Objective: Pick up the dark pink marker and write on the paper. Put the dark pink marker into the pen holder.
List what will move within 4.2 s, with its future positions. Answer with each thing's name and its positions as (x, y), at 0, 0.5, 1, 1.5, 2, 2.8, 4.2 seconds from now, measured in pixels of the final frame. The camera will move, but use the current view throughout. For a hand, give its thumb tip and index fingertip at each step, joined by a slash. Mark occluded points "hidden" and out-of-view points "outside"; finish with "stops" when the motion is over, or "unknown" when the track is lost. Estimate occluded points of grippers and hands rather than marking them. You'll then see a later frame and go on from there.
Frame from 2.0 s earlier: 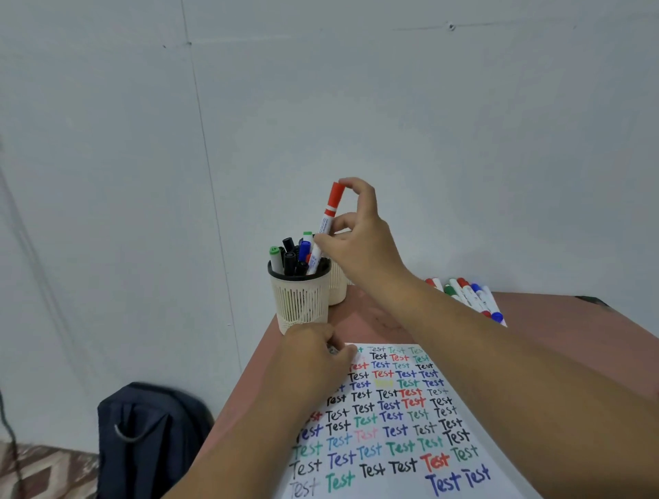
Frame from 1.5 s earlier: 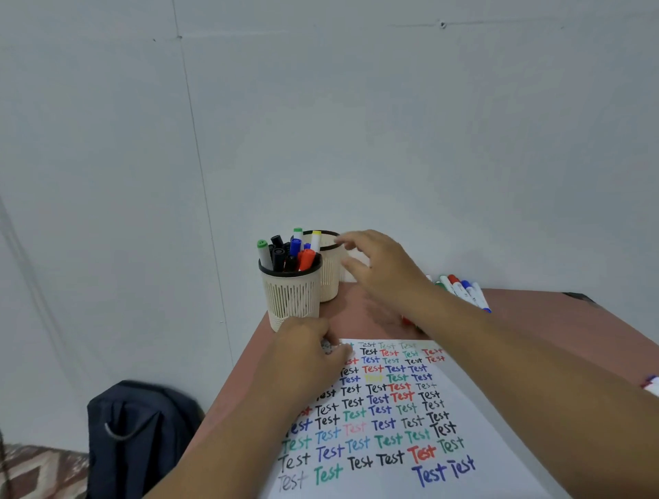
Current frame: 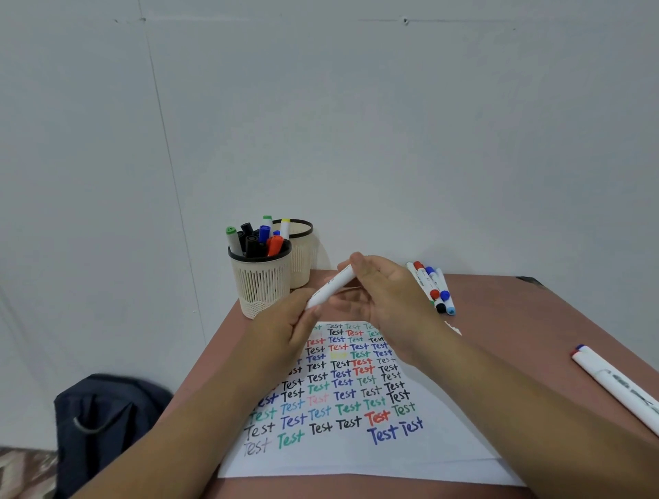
white marker with red cap: (333, 286) (354, 288) (427, 294) (429, 302) (423, 304) (421, 306) (429, 302)
red marker cap: (302, 308) (298, 322) (306, 331) stops
left hand: (320, 306)/(327, 298) (340, 332)/(326, 283) (347, 344)/(335, 304) (333, 338)/(329, 323) (333, 337)/(330, 324) (334, 335)/(329, 318) (333, 333)/(328, 318)
right hand: (353, 257)/(337, 271) (375, 261)/(366, 265) (410, 294)/(411, 290) (402, 322)/(416, 304) (396, 324)/(410, 306) (395, 324)/(408, 308) (403, 323)/(416, 303)

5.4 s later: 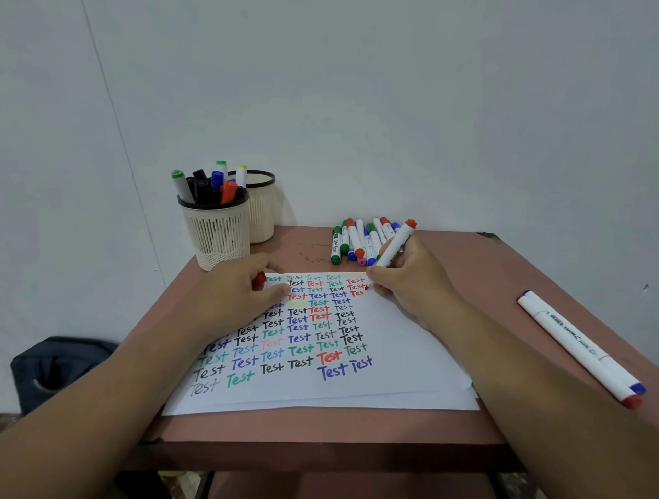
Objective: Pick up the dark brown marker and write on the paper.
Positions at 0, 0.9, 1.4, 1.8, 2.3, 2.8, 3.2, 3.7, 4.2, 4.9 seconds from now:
white marker with red cap: (391, 251) (390, 250) (397, 239) (357, 255) (329, 274) (321, 277) (317, 247) (255, 142) (246, 142) (229, 195)
red marker cap: (258, 279) (258, 280) (265, 267) (281, 272) (287, 280) (281, 277) (291, 247) (259, 105) (255, 109) (229, 194)
left hand: (290, 282)/(286, 269) (291, 282)/(286, 269) (276, 275)/(277, 261) (286, 279)/(294, 265) (292, 288)/(301, 274) (279, 276)/(281, 282) (292, 268)/(284, 249) (272, 269)/(267, 272) (267, 267)/(263, 274) (266, 267)/(262, 274)
right hand: (366, 270)/(380, 249) (363, 273)/(376, 252) (385, 242)/(385, 238) (349, 272)/(354, 250) (329, 292)/(335, 270) (314, 290)/(320, 275) (333, 247)/(311, 234) (250, 154)/(256, 77) (237, 156)/(253, 91) (243, 187)/(229, 174)

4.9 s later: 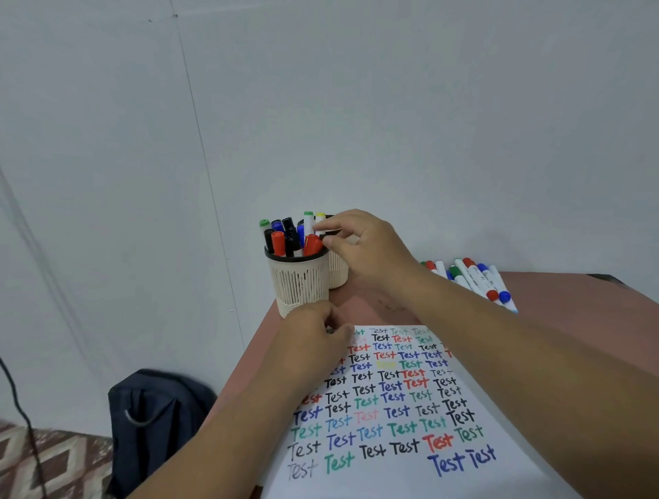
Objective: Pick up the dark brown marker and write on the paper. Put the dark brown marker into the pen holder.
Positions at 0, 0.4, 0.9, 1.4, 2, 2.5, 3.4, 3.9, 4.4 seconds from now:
white marker with green cap: hidden (420, 298) (409, 281) (376, 289) (441, 287) (497, 315) stops
green marker cap: hidden hidden (403, 301) (381, 315) (347, 336) (351, 346) (347, 343) stops
left hand: (350, 320)/(346, 328) (357, 324)/(349, 330) (374, 331)/(359, 294) (362, 305)/(358, 307) (383, 327)/(367, 289) (388, 342)/(372, 336) (383, 343)/(369, 330) stops
right hand: (327, 238)/(313, 226) (412, 314)/(398, 299) (414, 251)/(402, 260) (402, 255)/(382, 267) (441, 260)/(443, 270) (464, 329)/(470, 311) (462, 335)/(464, 317) stops

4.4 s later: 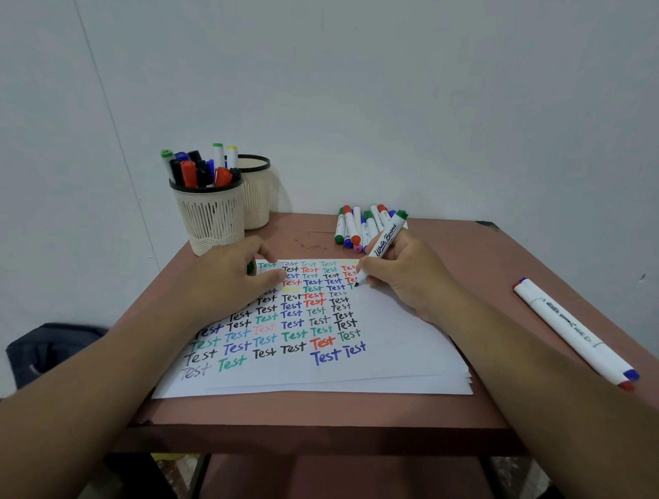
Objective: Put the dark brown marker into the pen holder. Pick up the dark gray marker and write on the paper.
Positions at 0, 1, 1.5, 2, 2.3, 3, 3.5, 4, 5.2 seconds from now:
white marker with green cap: (382, 245) (388, 242) (387, 243) (387, 242) (391, 241) (391, 242) (393, 240) (379, 237) (316, 266)
green marker cap: (251, 268) (251, 267) (250, 266) (250, 267) (250, 266) (251, 267) (250, 266) (262, 251) (276, 262)
left hand: (286, 269)/(276, 260) (286, 267)/(276, 259) (286, 266)/(276, 259) (286, 266)/(277, 258) (287, 265)/(278, 257) (287, 266)/(277, 257) (283, 268)/(276, 256) (268, 257)/(276, 236) (275, 267)/(287, 264)
right hand: (361, 262)/(364, 247) (366, 260)/(370, 248) (365, 260)/(370, 247) (366, 259)/(369, 246) (371, 256)/(374, 241) (370, 259)/(372, 242) (372, 259)/(374, 243) (365, 249)/(360, 239) (316, 270)/(297, 251)

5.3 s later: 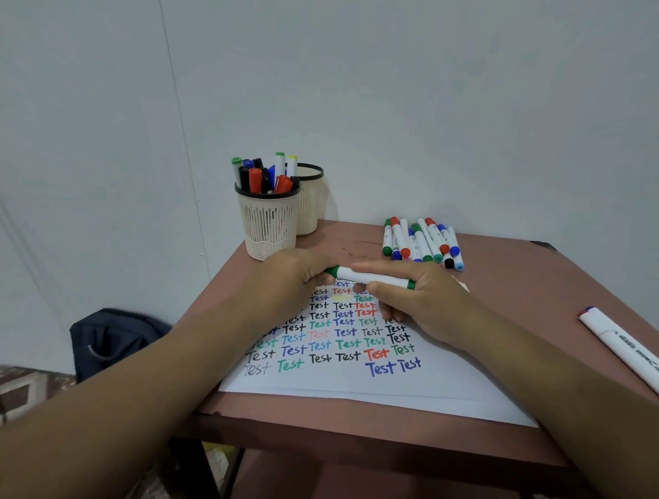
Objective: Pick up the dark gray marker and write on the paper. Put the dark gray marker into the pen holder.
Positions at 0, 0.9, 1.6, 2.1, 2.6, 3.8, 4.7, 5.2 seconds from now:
white marker with green cap: (370, 278) (344, 158) (276, 169) (272, 186) stops
green marker cap: (332, 272) (343, 120) (279, 155) (272, 186) stops
white marker with green cap: (387, 239) (387, 239) hidden hidden (389, 239) (345, 231) (448, 260) (440, 266)
green marker cap: (387, 251) (387, 251) hidden hidden hidden (317, 246) (303, 272) (302, 273)
left hand: (327, 273)/(339, 274) (318, 258)/(310, 266) (303, 253)/(298, 267) (307, 254)/(301, 266) (326, 264)/(318, 256) (323, 245)/(328, 247) (338, 271)/(324, 249) (337, 271)/(324, 258)
right hand: (370, 281)/(352, 263) (332, 171)/(348, 90) (273, 175)/(276, 138) (288, 179)/(275, 157) (381, 251)/(375, 244) (349, 224)/(350, 222) (420, 278)/(428, 269) (414, 283)/(421, 272)

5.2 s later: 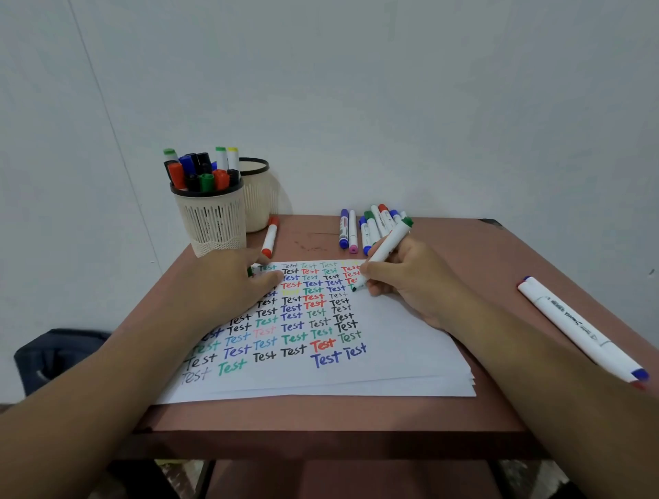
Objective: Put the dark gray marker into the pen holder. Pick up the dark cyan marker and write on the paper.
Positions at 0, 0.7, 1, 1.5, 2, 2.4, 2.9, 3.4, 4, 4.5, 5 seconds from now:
white marker with green cap: (384, 251) (383, 252) (385, 250) (387, 251) (385, 251) (393, 247) (392, 247) (395, 246) (396, 246) (396, 244) (369, 248)
green marker cap: (251, 271) (250, 272) (250, 271) (250, 270) (249, 270) (249, 270) (249, 270) (249, 271) (249, 270) (251, 262) (270, 260)
left hand: (284, 266)/(272, 253) (283, 265)/(271, 254) (283, 265)/(272, 255) (283, 265)/(273, 256) (282, 265)/(274, 258) (283, 265)/(273, 257) (282, 265)/(274, 258) (282, 264)/(274, 258) (283, 265)/(275, 258) (273, 261)/(273, 239) (276, 267)/(284, 254)
right hand: (361, 270)/(368, 259) (360, 270)/(366, 259) (364, 271)/(371, 259) (365, 270)/(372, 260) (365, 272)/(371, 262) (374, 268)/(380, 260) (375, 270)/(377, 261) (377, 266)/(380, 257) (376, 267)/(380, 257) (376, 267)/(379, 256) (365, 254)/(354, 242)

